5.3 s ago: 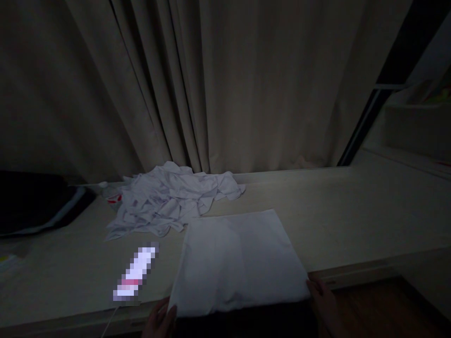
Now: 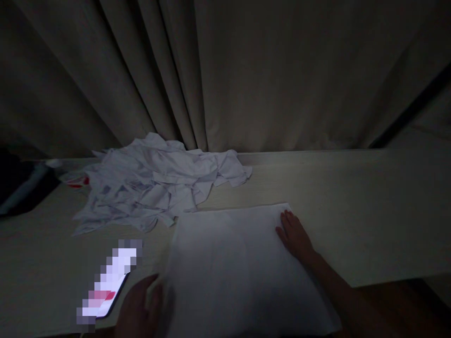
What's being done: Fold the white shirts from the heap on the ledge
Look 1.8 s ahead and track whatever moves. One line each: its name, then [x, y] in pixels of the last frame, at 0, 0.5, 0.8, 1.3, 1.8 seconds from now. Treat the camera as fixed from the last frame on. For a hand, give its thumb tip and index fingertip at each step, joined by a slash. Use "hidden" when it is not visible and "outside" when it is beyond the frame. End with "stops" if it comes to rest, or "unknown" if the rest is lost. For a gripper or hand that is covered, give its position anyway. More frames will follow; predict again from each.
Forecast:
white shirt: [240, 268] [242, 263] [244, 260] [240, 259] [243, 266]
right hand: [278, 229]/[282, 215] [272, 226]/[275, 213] [272, 222]/[276, 209] [275, 241]/[278, 224] [295, 274]/[299, 253]

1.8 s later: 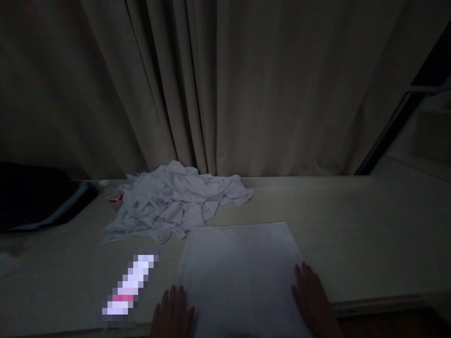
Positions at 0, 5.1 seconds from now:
left hand: [189, 308]/[183, 288] [169, 337]/outside
right hand: [293, 286]/[295, 265] [330, 306]/[327, 306]

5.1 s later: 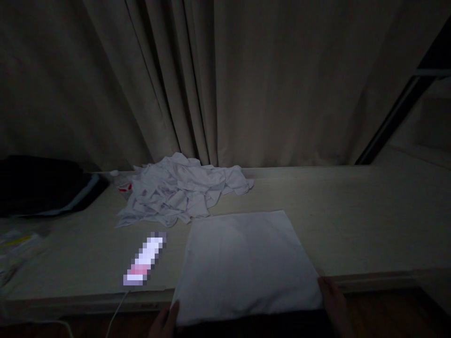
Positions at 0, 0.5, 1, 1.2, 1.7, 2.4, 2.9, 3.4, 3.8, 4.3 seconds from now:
white shirt: [245, 261] [244, 260] [244, 260] [244, 255] [238, 246] [241, 248] stops
left hand: [178, 300]/[178, 305] [177, 297]/[179, 299] [168, 284]/[167, 283] [193, 256]/[189, 249] [216, 231]/[211, 221] [220, 224]/[212, 214] [215, 230]/[209, 220] [214, 233]/[208, 222] [210, 243]/[204, 231] [211, 242]/[205, 230]
right hand: [320, 280]/[318, 282] [315, 280]/[311, 284] [321, 270]/[320, 275] [295, 249]/[295, 246] [253, 227]/[258, 217] [265, 220]/[271, 212] [266, 224]/[273, 214] [268, 227]/[276, 216] [273, 239]/[280, 228] [272, 237]/[279, 226]

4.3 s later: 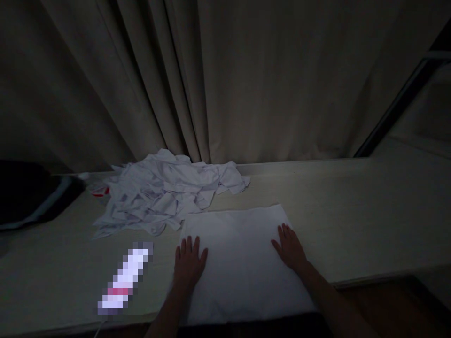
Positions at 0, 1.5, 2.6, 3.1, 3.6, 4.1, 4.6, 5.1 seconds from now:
white shirt: [240, 260] [241, 258] [242, 257] [242, 256] [242, 257] [241, 256] [242, 258] [250, 271]
left hand: [205, 251]/[197, 238] [199, 279]/[193, 261] [191, 332]/[192, 298] [190, 320]/[191, 295] [188, 323]/[191, 293] [162, 326]/[184, 298] [164, 308]/[170, 292] [144, 267]/[139, 253]
right hand: [273, 242]/[279, 228] [280, 260]/[283, 243] [298, 309]/[300, 281] [301, 306]/[297, 281] [304, 302]/[295, 276] [320, 291]/[305, 275] [326, 285]/[316, 271] [346, 247]/[340, 240]

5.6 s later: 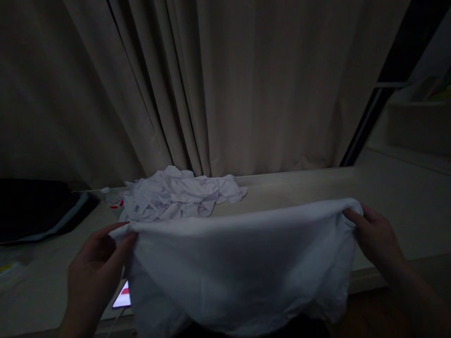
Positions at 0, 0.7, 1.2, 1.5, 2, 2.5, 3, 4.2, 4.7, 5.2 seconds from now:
white shirt: [240, 269] [238, 261] [239, 251] [239, 251] [238, 253] [238, 251] [241, 254] [243, 256] [242, 258] [239, 255]
left hand: [137, 233]/[130, 226] [193, 231]/[189, 234] [195, 217]/[190, 218] [198, 224]/[193, 227] [197, 227]/[195, 231] [180, 263]/[179, 270] [168, 291]/[165, 301] unknown
right hand: [341, 211]/[338, 210] [284, 221]/[283, 223] [278, 206]/[280, 208] [273, 213]/[276, 216] [278, 214]/[277, 214] [285, 221]/[287, 219] [299, 275]/[300, 277] [297, 310]/[295, 307] [295, 308]/[293, 306] [295, 304]/[291, 303]

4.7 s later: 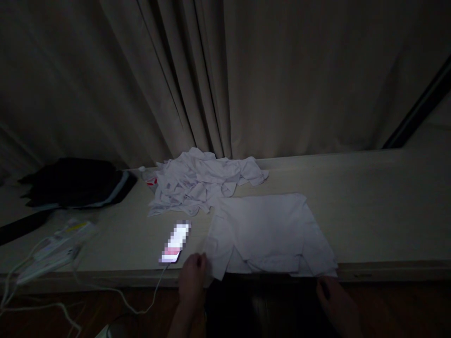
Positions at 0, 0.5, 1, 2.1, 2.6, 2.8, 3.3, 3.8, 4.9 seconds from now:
left hand: [206, 255]/[207, 261] [220, 257]/[221, 247] [233, 274]/[234, 259] [257, 265]/[251, 271] [254, 267]/[252, 269] [254, 265]/[253, 267] [257, 266]/[254, 275] [254, 261]/[253, 270] [256, 254]/[253, 261]
right hand: [320, 285]/[318, 282] [320, 281]/[316, 279] [322, 282]/[317, 280] [298, 260]/[297, 256] [292, 259]/[290, 260] [290, 259]/[288, 258] [289, 255]/[290, 257] [298, 259]/[303, 263] [294, 253]/[299, 248]

